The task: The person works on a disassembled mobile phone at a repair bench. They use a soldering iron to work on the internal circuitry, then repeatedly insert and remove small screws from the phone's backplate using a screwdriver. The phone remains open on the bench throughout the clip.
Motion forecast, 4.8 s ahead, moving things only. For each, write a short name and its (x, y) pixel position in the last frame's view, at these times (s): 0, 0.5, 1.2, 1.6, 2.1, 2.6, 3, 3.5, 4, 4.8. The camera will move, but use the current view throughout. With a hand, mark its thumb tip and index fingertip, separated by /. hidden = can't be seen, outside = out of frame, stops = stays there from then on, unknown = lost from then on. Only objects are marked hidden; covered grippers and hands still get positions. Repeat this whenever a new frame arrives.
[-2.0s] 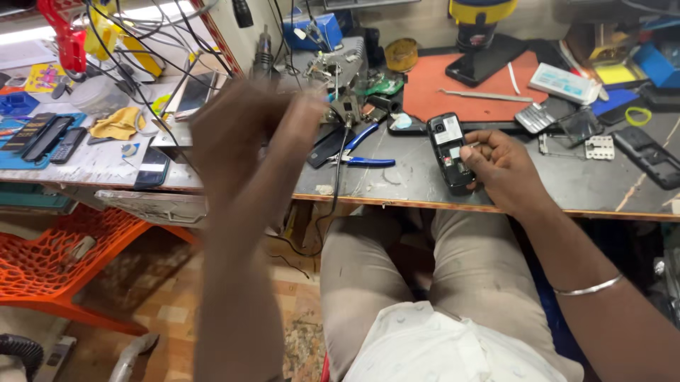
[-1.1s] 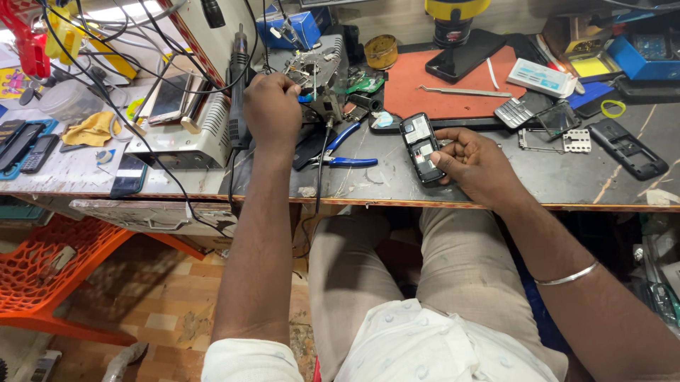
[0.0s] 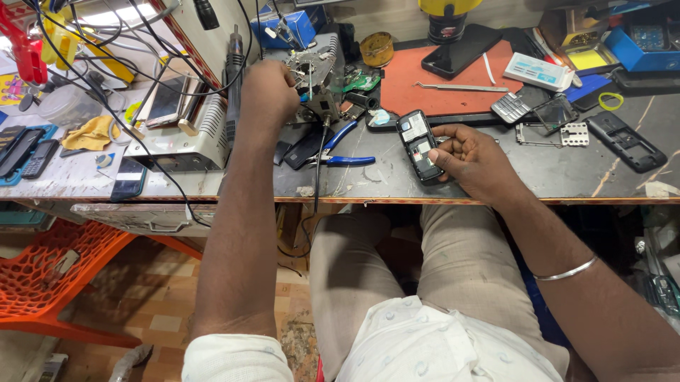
black phone with open back: (421, 146) (421, 146) (422, 147) (421, 147) (421, 146) (423, 146) (422, 146) (421, 147) (421, 148) (408, 168)
small metal screwdriver bit: hidden hidden hidden hidden hidden (284, 69) (293, 66) (274, 63) (319, 72) (417, 137)
left hand: (287, 92)/(295, 86) (290, 71)/(281, 78) (287, 65)/(286, 60) (297, 85)/(290, 81) (281, 70)/(288, 61) (283, 64)/(282, 67) (294, 60)/(299, 63) (290, 62)/(283, 52) (314, 72)/(316, 68) (412, 134)/(413, 130)

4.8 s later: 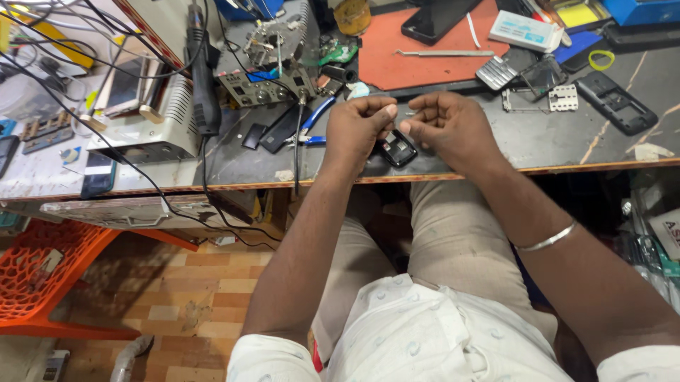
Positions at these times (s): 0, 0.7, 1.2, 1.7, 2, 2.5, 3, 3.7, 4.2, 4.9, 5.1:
small metal screwdriver bit: (401, 110) (403, 137) hidden hidden hidden hidden hidden hidden hidden hidden hidden
left hand: (395, 107)/(396, 103) (381, 137)/(377, 111) (392, 165)/(392, 146) stops
right hand: (405, 125)/(408, 110) (411, 142)/(407, 134) (407, 154)/(405, 148) (406, 155)/(403, 152) (397, 163)/(397, 153) (407, 157)/(402, 151) stops

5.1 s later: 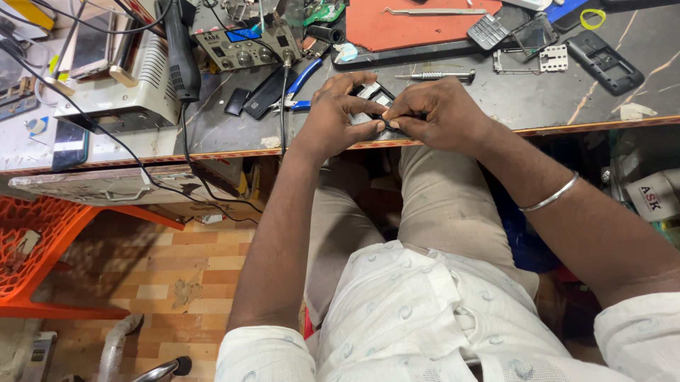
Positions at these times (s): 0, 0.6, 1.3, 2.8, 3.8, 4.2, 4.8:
black phone with open back: (376, 103) (377, 102) (380, 102) (387, 103) (393, 99) (393, 100) (386, 112)
left hand: (380, 131)/(383, 112) (382, 130)/(383, 112) (386, 130)/(389, 110) (386, 123)/(382, 90) (392, 106)/(352, 51) (391, 109)/(355, 61) (386, 111)/(368, 71)
right hand: (396, 124)/(390, 118) (391, 124)/(390, 115) (403, 123)/(410, 117) (430, 91)/(429, 86) (419, 103)/(412, 95) (420, 105)/(414, 96) (405, 83)/(413, 79)

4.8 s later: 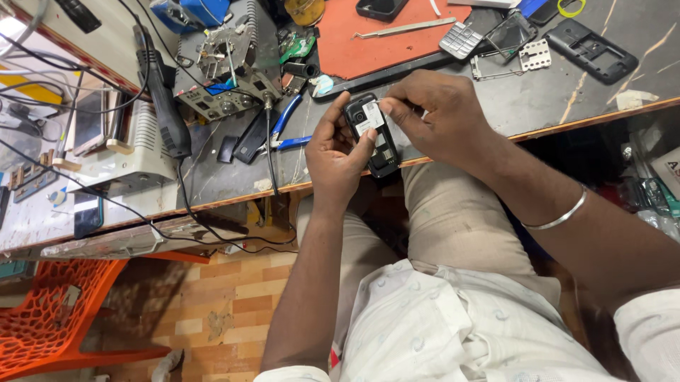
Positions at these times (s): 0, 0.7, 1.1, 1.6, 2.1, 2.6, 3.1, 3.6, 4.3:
black phone with open back: (372, 135) (373, 140) (359, 158) (367, 152) (355, 133) (357, 132) (361, 133) stops
blue open box of phone parts: outside outside outside outside outside outside outside outside (535, 12)
left hand: (372, 133)/(348, 97) (378, 133)/(362, 102) (377, 141)/(361, 116) (371, 140)/(356, 110) (350, 122)/(331, 92) (364, 125)/(359, 110) (368, 123)/(363, 114) stops
right hand: (383, 106)/(391, 100) (373, 112)/(377, 104) (361, 135)/(362, 118) (367, 132)/(361, 118) (387, 109)/(393, 103) (374, 118)/(379, 111) outside outside (516, 98)/(529, 70)

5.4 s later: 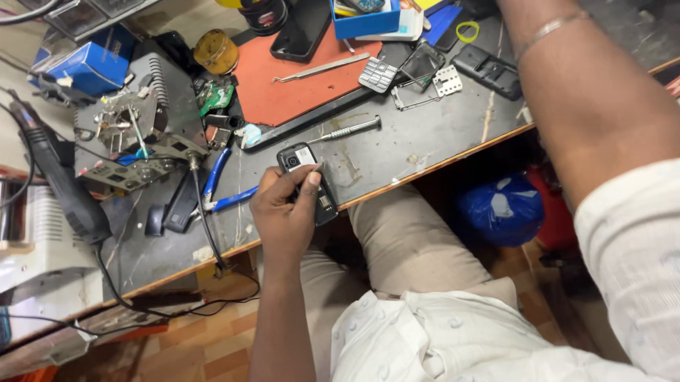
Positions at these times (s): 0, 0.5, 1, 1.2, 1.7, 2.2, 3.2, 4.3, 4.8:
black phone with open back: (308, 184) (309, 185) (309, 179) (307, 178) (298, 173) (282, 168) (288, 166) (242, 158) (236, 162)
white tray with screwdriver bit set: hidden hidden outside outside (481, 114) (344, 123) (329, 130) stops
left hand: (316, 176)/(310, 166) (320, 179)/(315, 168) (318, 169)/(312, 160) (316, 168)/(311, 158) (300, 160)/(298, 151) (282, 159)/(281, 148) (298, 158)/(290, 146) (234, 156)/(224, 134) (199, 168)/(239, 149)

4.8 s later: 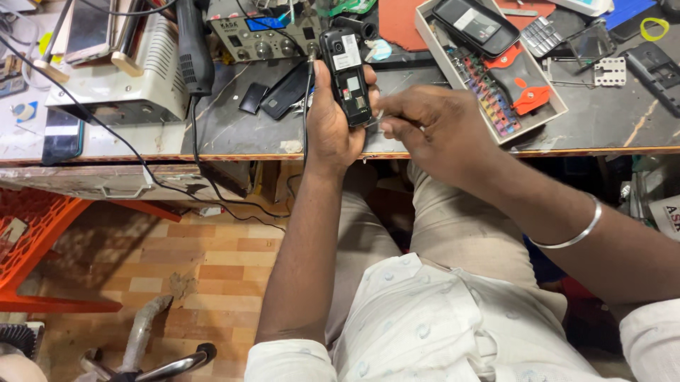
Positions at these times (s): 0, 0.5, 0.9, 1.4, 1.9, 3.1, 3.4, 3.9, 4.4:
black phone with open back: (347, 76) (345, 77) (344, 78) (340, 77) (332, 80) (331, 78) (332, 80) (335, 82) (338, 81)
small metal screwdriver bit: (373, 121) (359, 124) (358, 125) hidden hidden hidden hidden hidden hidden
left hand: (310, 68)/(356, 65) (300, 70)/(352, 63) (296, 71)/(347, 62) (294, 71)/(341, 57) (291, 68)/(333, 35) (292, 66)/(334, 41) (296, 64)/(338, 47) (307, 66)/(342, 45) (316, 66)/(348, 48)
right hand: (385, 125)/(378, 106) (364, 127)/(374, 118) (365, 126)/(376, 120) (359, 130)/(366, 123) (562, 14)/(553, 25) (501, 92)/(503, 84) (501, 101)/(505, 84) (499, 108)/(499, 90) (497, 115)/(500, 105)

